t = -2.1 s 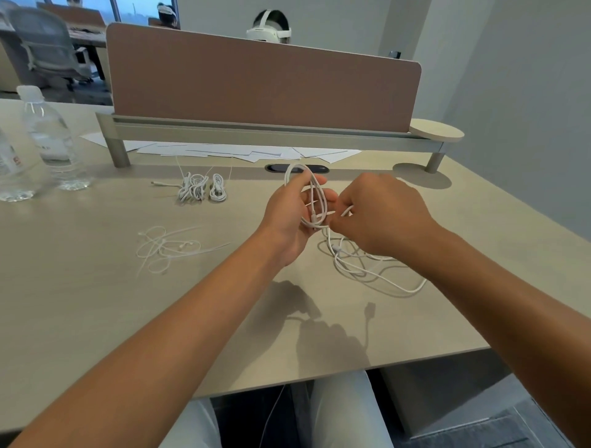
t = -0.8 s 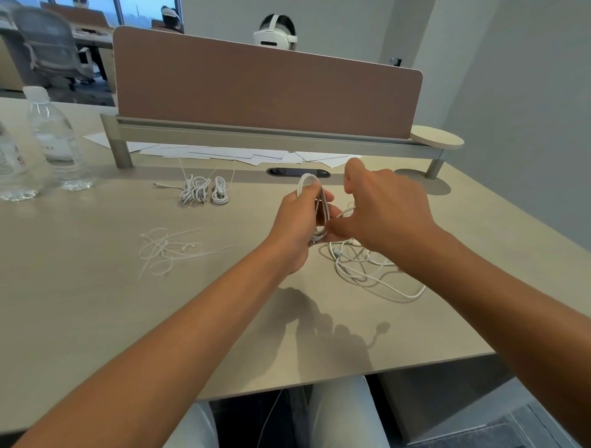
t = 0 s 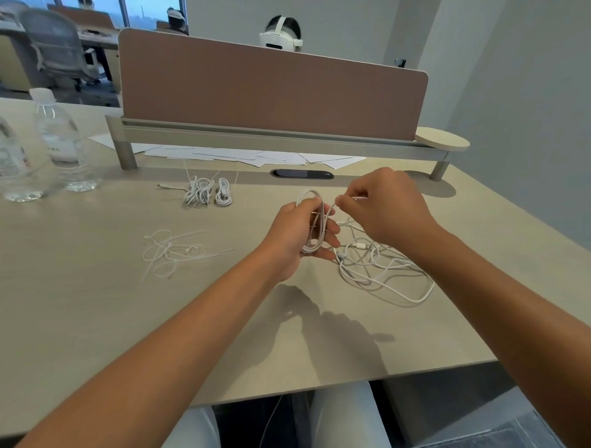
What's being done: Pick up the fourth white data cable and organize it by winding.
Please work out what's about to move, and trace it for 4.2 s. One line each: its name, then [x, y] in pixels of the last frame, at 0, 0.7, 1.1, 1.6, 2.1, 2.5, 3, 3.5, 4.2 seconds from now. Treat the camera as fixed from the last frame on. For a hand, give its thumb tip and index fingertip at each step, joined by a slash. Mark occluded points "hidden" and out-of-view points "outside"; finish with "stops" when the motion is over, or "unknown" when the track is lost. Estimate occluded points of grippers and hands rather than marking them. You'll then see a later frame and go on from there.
left hand: [316, 200]/[333, 214] [315, 217]/[318, 220] [303, 185]/[327, 218] [307, 185]/[331, 219] [304, 186]/[332, 219] [304, 184]/[337, 216] [304, 182]/[337, 207] [304, 179]/[335, 208] [307, 162]/[334, 206]
right hand: [337, 192]/[339, 199] [348, 198]/[341, 209] [343, 192]/[338, 201] [335, 190]/[329, 195] [321, 194]/[314, 199] [315, 197]/[313, 203] [315, 195]/[307, 198] [318, 190]/[319, 196] [316, 220]/[312, 211]

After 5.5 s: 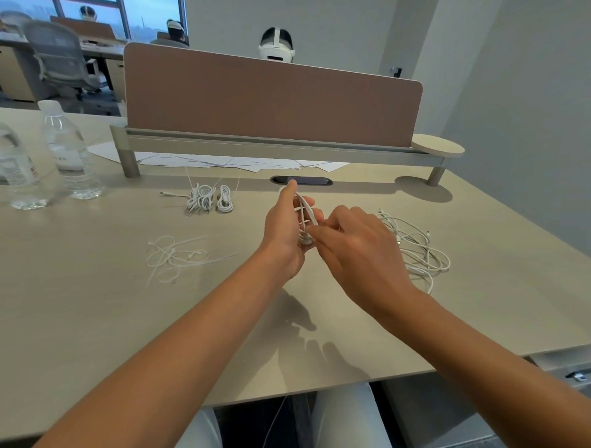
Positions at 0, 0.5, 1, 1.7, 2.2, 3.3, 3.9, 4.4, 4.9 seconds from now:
white USB data cable: [306, 220] [287, 238] [213, 300] [151, 326] [216, 328] [294, 319] [273, 307] [268, 305] [270, 302]
translucent white zip tie: hidden hidden hidden [189, 267] [280, 269] [330, 264] [326, 270] [302, 303] [299, 283]
left hand: [294, 185]/[315, 204] [282, 208]/[294, 227] [201, 261]/[223, 286] [137, 284]/[165, 305] [207, 284]/[228, 310] [289, 276]/[308, 305] [262, 267]/[287, 288] [257, 265]/[281, 287] [260, 263]/[281, 285]
right hand: [323, 241]/[319, 234] [336, 218]/[329, 225] [250, 257]/[245, 256] [199, 266]/[192, 266] [289, 267]/[279, 263] [337, 262]/[338, 278] [317, 276]/[302, 279] [331, 274]/[319, 294] [326, 258]/[332, 277]

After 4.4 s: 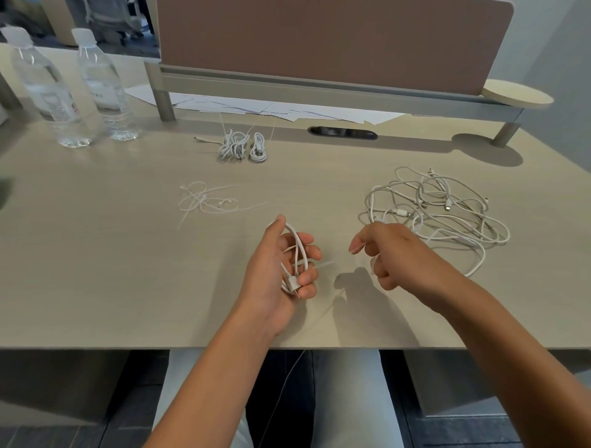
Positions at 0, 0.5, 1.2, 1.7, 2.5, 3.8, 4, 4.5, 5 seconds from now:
white USB data cable: [296, 260] [298, 256] [307, 251] [306, 245] [302, 241] [322, 261] [325, 264] [325, 269] [318, 246]
translucent white zip tie: [332, 261] [331, 240] [345, 223] [329, 223] [329, 212] [310, 225] [307, 228] [302, 227] [341, 236]
left hand: [287, 216]/[311, 242] [290, 214]/[311, 240] [291, 205]/[327, 233] [289, 200]/[329, 227] [287, 196]/[330, 212] [321, 225]/[334, 240] [333, 222]/[343, 242] [336, 224]/[351, 248] [333, 255]/[348, 238]
right hand: [367, 234]/[352, 254] [364, 215]/[368, 237] [371, 211]/[369, 230] [370, 207]/[366, 230] [364, 190]/[370, 223] [294, 222]/[296, 232] [296, 206]/[300, 218] [304, 203]/[295, 210] [369, 239]/[361, 241]

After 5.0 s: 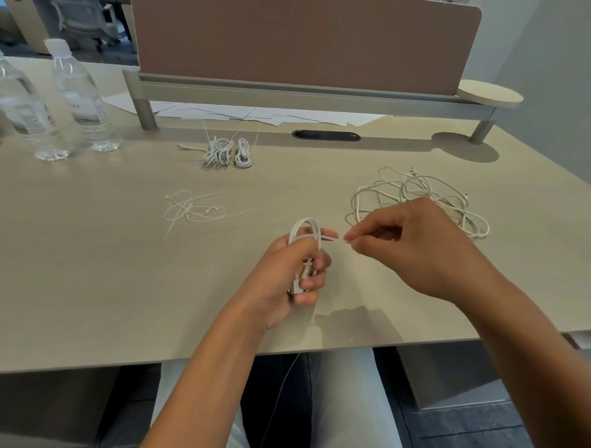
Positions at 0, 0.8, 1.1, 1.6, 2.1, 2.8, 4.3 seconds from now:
white USB data cable: [306, 249] [319, 260] [338, 275] [321, 269] [317, 271] [322, 259] [327, 264]
translucent white zip tie: [328, 238] [322, 259] [336, 276] [326, 272] [324, 266] [326, 258] [333, 261]
left hand: [321, 257]/[336, 240] [312, 213]/[342, 251] [346, 228]/[385, 290] [308, 207]/[354, 267] [312, 221]/[334, 267] [327, 229]/[334, 262] [324, 228]/[348, 273]
right hand: [355, 240]/[347, 242] [332, 248]/[332, 251] [316, 236]/[312, 234] [322, 221]/[317, 222] [324, 252]/[315, 255] [350, 252]/[334, 258] [342, 261]/[347, 268]

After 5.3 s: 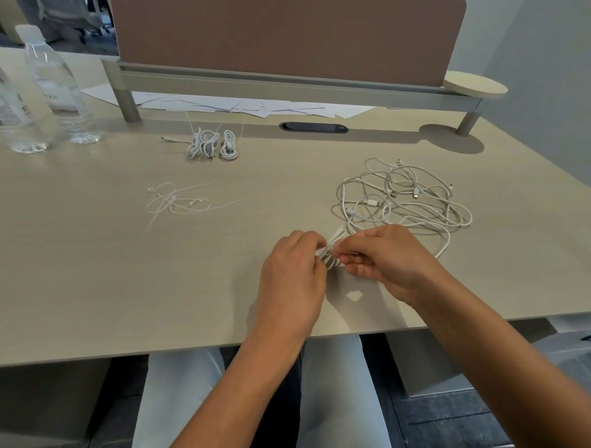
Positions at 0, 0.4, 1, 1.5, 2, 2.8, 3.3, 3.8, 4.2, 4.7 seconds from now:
white USB data cable: [330, 251] [329, 254] [318, 264] [317, 273] [312, 277] [314, 276] [315, 275] [315, 276] [318, 279] [320, 279]
translucent white zip tie: [327, 249] [330, 251] [325, 250] [317, 261] stops
left hand: [315, 260]/[324, 246] [323, 258]/[327, 249] [316, 253]/[320, 255] [307, 257]/[314, 259] [305, 261]/[312, 258] [305, 251]/[311, 258] [305, 251]/[310, 257] [306, 255]/[313, 257] [311, 260]/[316, 262] [310, 254]/[313, 261]
right hand: [337, 251]/[338, 256] [335, 257]/[337, 258] [346, 245]/[329, 250] [330, 243]/[328, 245] [332, 244]/[329, 247] [326, 247]/[318, 248] [323, 254]/[316, 252] [321, 255]/[315, 253] [319, 258]/[320, 257] [322, 260]/[320, 258]

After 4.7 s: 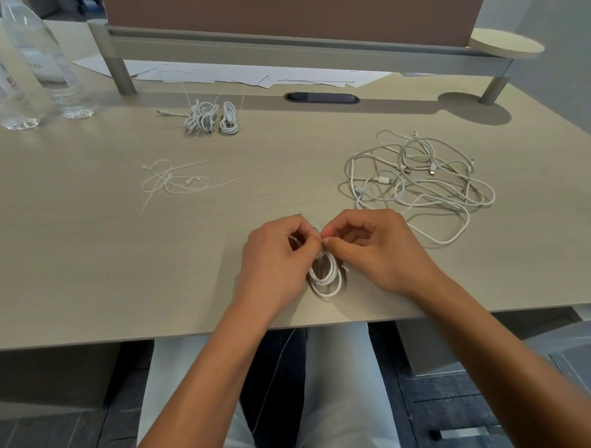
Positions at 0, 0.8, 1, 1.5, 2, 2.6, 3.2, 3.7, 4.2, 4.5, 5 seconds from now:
white USB data cable: [324, 263] [331, 257] [333, 256] [338, 264] [352, 255] [354, 261] [351, 272] [346, 275] [340, 276] [338, 276] [313, 221]
translucent white zip tie: [320, 240] [318, 238] [319, 241] [329, 239] [324, 238] [330, 252] [345, 251] [335, 256] [328, 260] [325, 262] [305, 225]
left hand: [314, 237]/[317, 244] [292, 241]/[296, 248] [293, 241]/[296, 250] [325, 217]/[325, 247] [293, 226]/[306, 245] [311, 246]/[317, 238] [334, 243]/[324, 259] [319, 248]/[310, 265] [308, 254]/[303, 270] [304, 252]/[306, 268] [283, 220]/[271, 206]
right hand: [327, 242]/[325, 241] [334, 245]/[337, 241] [334, 244]/[339, 244] [334, 246]/[338, 245] [351, 244]/[354, 244] [344, 255]/[348, 254] [345, 254]/[343, 258] [337, 261]/[340, 262] [336, 260]/[337, 261] [332, 264]/[335, 266] [316, 228]/[320, 225]

